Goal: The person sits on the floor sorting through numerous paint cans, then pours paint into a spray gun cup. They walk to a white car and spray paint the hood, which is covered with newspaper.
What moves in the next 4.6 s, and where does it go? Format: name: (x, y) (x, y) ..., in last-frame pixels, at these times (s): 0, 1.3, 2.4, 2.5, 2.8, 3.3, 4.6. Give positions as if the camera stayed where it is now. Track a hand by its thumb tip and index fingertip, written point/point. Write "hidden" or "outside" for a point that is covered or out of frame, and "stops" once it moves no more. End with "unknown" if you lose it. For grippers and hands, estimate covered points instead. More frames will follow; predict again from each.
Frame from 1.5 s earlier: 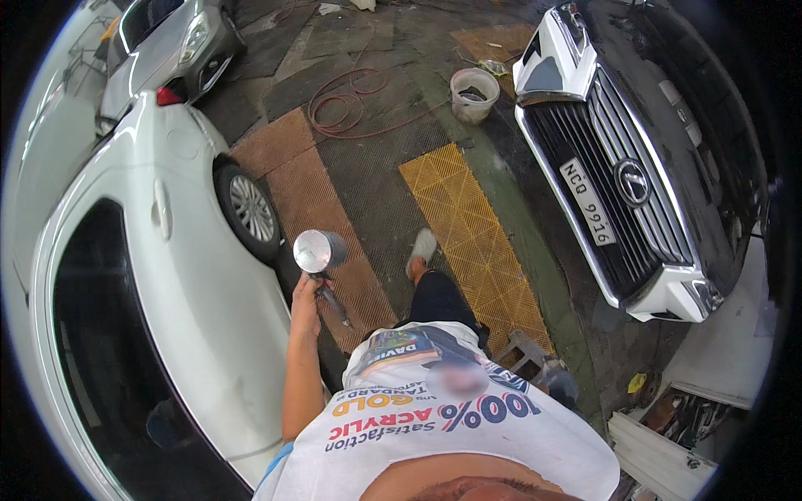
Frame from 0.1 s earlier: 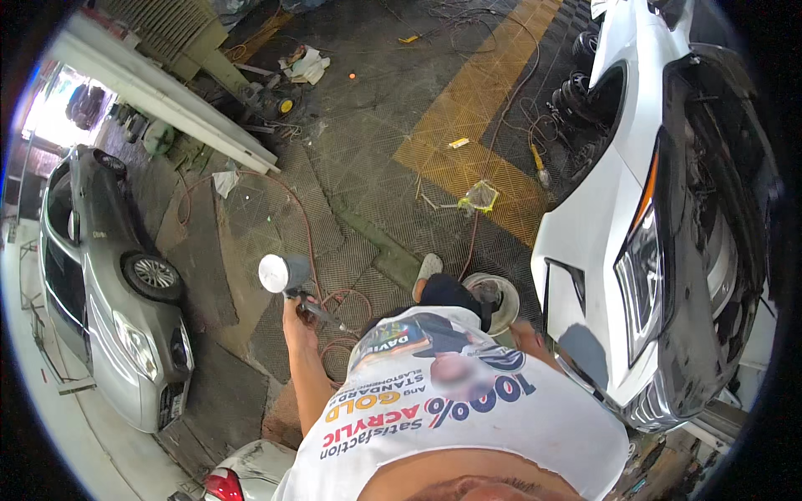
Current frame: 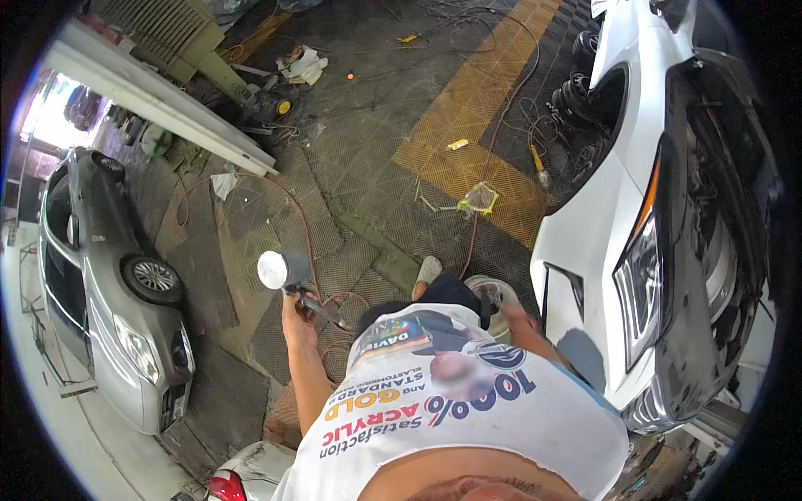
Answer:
metal spray gun with cup: (288, 278) outside (360, 13) (361, 11) (362, 16) outside outside
yellow air blow gun: (407, 39) (407, 39) (407, 39) (407, 39) (396, 41) outside outside
red air hose: (474, 238) (474, 238) (451, 31) (455, 41) (456, 39) (460, 17) outside
left hand: (288, 284)/(294, 282) outside (370, 11)/(366, 14) (372, 7)/(368, 10) (372, 13)/(370, 15) outside outside
right hand: (491, 305)/(496, 302) (476, 76)/(483, 82) (414, 34)/(413, 33) (416, 41)/(414, 41) (414, 38)/(412, 39) outside outside

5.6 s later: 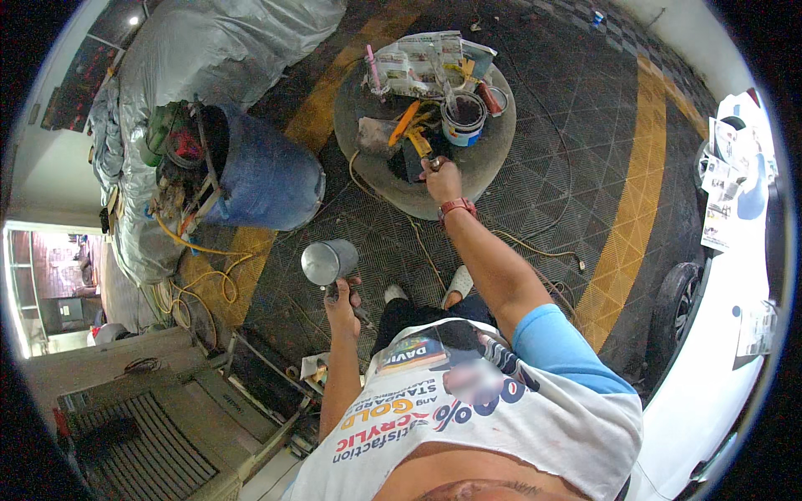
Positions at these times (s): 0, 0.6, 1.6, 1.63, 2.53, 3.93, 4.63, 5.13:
metal spray gun with cup: (331, 268) (375, 182) (683, 183) (688, 190) (722, 81) (721, 122) (705, 69) (710, 71)
red air hose: (437, 164) (477, 315) (619, 282) (626, 283) (699, 111) (709, 148) (698, 84) (704, 81)
left hand: (338, 278)/(343, 276) (373, 200)/(375, 201) (680, 200)/(664, 203) (684, 204)/(667, 207) (721, 77)/(715, 87) unknown
right hand: (423, 161)/(430, 170) (496, 302)/(515, 307) (619, 274)/(624, 269) (624, 274)/(630, 270) (705, 113)/(692, 110) (715, 110)/(704, 112) (701, 64)/(693, 68) (709, 69)/(700, 71)

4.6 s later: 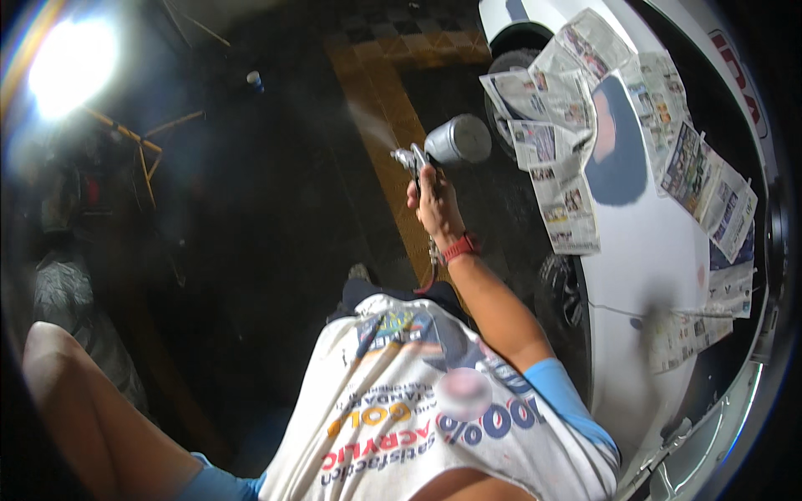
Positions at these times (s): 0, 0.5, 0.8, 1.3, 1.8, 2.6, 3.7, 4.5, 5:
metal spray gun with cup: (439, 150) (453, 96) (466, 64) (468, 29) (449, 18) (557, 137) (599, 143) (590, 135) (605, 136)
red air hose: (431, 276) (448, 189) (471, 141) (445, 77) (421, 57) hidden (545, 140) (534, 139) (550, 131)
right hand: (422, 166)/(407, 186) (449, 108)/(430, 127) (460, 72)/(445, 90) (459, 31)/(445, 43) (441, 17)/(427, 30) (543, 125)/(534, 128) (592, 130)/(579, 129) (586, 124)/(572, 122) (599, 124)/(587, 123)

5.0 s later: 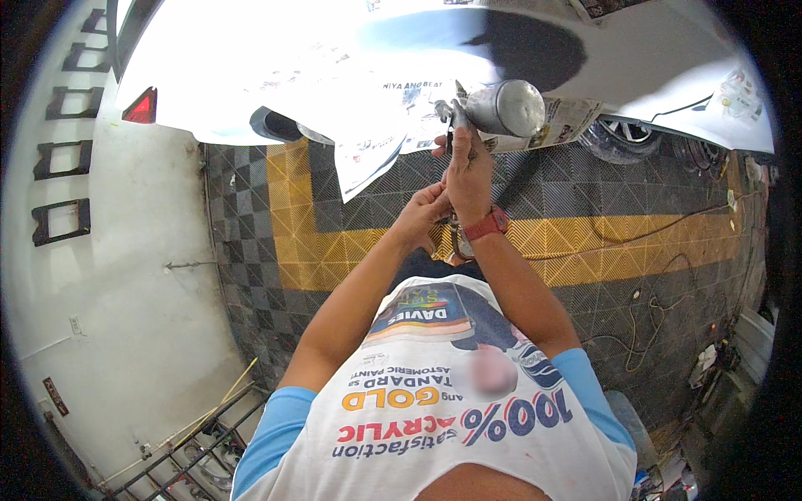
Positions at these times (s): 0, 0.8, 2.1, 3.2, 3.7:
metal spray gun with cup: (484, 110) (483, 101) (564, 110) (497, 94) (466, 100)
red air hose: (456, 243) (458, 246) (503, 243) (481, 242) (598, 238)
left hand: (451, 191)/(462, 191) (448, 190)/(461, 184) (366, 286)/(367, 297) (367, 285)/(368, 288) (367, 278)/(367, 277)
right hand: (461, 130)/(448, 131) (453, 123)/(441, 122) (551, 115)/(525, 120) (475, 115)/(458, 123) (444, 127)/(439, 116)

